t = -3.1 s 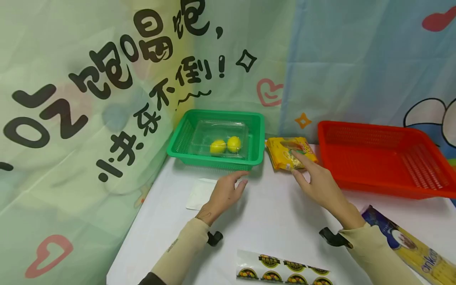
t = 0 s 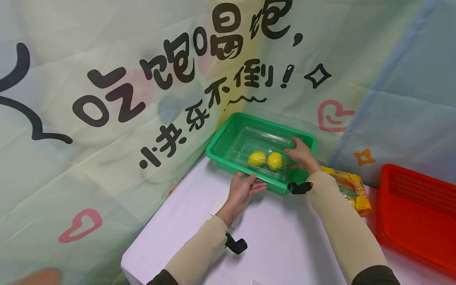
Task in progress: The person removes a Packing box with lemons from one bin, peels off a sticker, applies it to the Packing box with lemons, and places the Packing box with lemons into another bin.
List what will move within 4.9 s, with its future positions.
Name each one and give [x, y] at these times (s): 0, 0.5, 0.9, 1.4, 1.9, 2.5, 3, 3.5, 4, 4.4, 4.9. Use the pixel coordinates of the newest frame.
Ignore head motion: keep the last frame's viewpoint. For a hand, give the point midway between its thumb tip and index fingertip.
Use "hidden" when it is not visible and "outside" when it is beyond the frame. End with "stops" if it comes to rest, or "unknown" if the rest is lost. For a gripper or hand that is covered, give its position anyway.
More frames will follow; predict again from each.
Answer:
clear plastic box with lemons: [262, 152] [262, 152] [261, 152] [260, 146] [263, 146] [277, 151] [290, 165] [311, 186] [329, 216] [328, 239] [323, 253]
right hand: [292, 143] [292, 144] [292, 143] [295, 140] [301, 138] [319, 137] [334, 150] [360, 174] [377, 205] [375, 229] [369, 245]

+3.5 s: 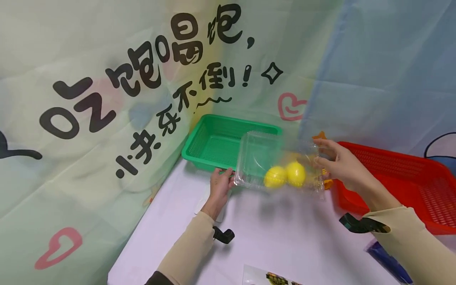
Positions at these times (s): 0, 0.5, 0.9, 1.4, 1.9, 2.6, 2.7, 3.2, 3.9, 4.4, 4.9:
clear plastic box with lemons: [279, 165] [297, 187] [300, 208] [298, 222] stops
sticker sheet: [274, 279] [274, 279] [274, 279] [274, 279] [274, 279] [274, 279] [274, 279] [274, 279] [274, 279] outside outside
left hand: [237, 167] [237, 168] [237, 168] [237, 168] [237, 167] [240, 178] [240, 185] [242, 217] [243, 255] [252, 262] [258, 258]
right hand: [316, 149] [332, 171] [335, 192] [334, 207] [334, 209] [344, 212] [350, 214] [351, 232] [331, 267] [315, 270] [308, 271]

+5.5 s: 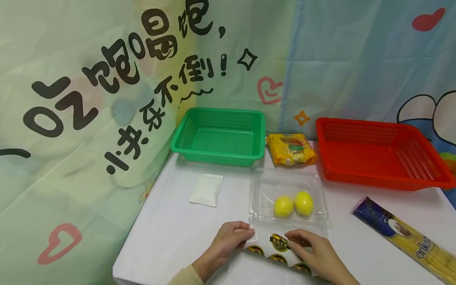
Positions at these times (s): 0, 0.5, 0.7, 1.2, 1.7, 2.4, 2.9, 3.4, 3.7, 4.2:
sticker sheet: [284, 253] [286, 252] [286, 252] [284, 253] [285, 249] [269, 246] [268, 246] [276, 246] [280, 248] [285, 246]
round black and yellow sticker: [279, 242] [280, 242] [280, 242] [276, 241] [277, 238] [278, 238] [277, 236] [287, 235] [292, 234] [286, 225]
left hand: [259, 228] [260, 228] [264, 231] [268, 235] [270, 231] [272, 228] [273, 230] [270, 234] [268, 235] [253, 222]
right hand: [289, 237] [283, 233] [282, 230] [278, 233] [274, 236] [274, 235] [278, 234] [283, 231] [290, 227] [297, 218]

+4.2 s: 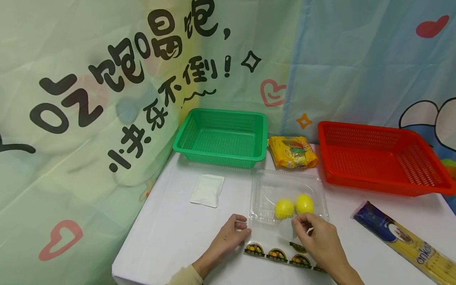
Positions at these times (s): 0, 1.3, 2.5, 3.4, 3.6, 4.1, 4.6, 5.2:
round black and yellow sticker: [287, 227] [281, 207] [286, 195] stops
left hand: [254, 223] [280, 211] [282, 193] [283, 190] [283, 191] [282, 192] [282, 191] [291, 195]
right hand: [298, 221] [280, 213] [298, 198] [301, 195] [301, 196] [302, 196] [303, 197] [296, 194]

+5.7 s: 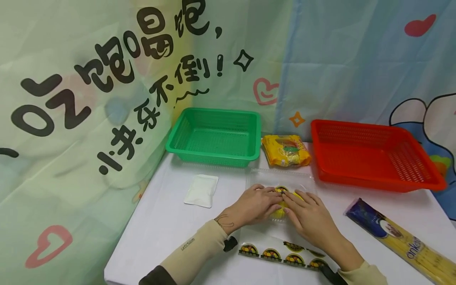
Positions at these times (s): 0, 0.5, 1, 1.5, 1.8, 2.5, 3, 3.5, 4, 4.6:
clear plastic box with lemons: [283, 198] [283, 198] [283, 198] [283, 198] [283, 198] [283, 198] [283, 196] [284, 197] [286, 192] [300, 172]
round black and yellow sticker: [281, 192] [282, 192] [282, 192] [282, 192] [282, 192] [282, 192] [282, 192] [283, 194] [284, 188] [297, 167]
left hand: [286, 201] [278, 196] [267, 185] [251, 182] [253, 186] [255, 188] [255, 183] [258, 184] [257, 180] [267, 160]
right hand: [288, 201] [292, 200] [306, 193] [337, 184] [345, 182] [370, 174] stops

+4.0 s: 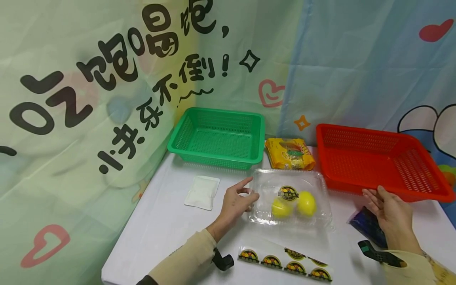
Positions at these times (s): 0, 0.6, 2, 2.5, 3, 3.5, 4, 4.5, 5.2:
clear plastic box with lemons: [289, 198] [305, 178] [354, 143] [364, 147] [370, 148] [373, 153] [377, 158] [380, 163] [375, 166]
round black and yellow sticker: [288, 193] [302, 173] [350, 134] [361, 138] [366, 141] [371, 146] [375, 153] [378, 158] [376, 161]
left hand: [260, 184] [271, 164] [315, 128] [327, 132] [335, 135] [340, 139] [346, 144] [351, 148] [352, 151]

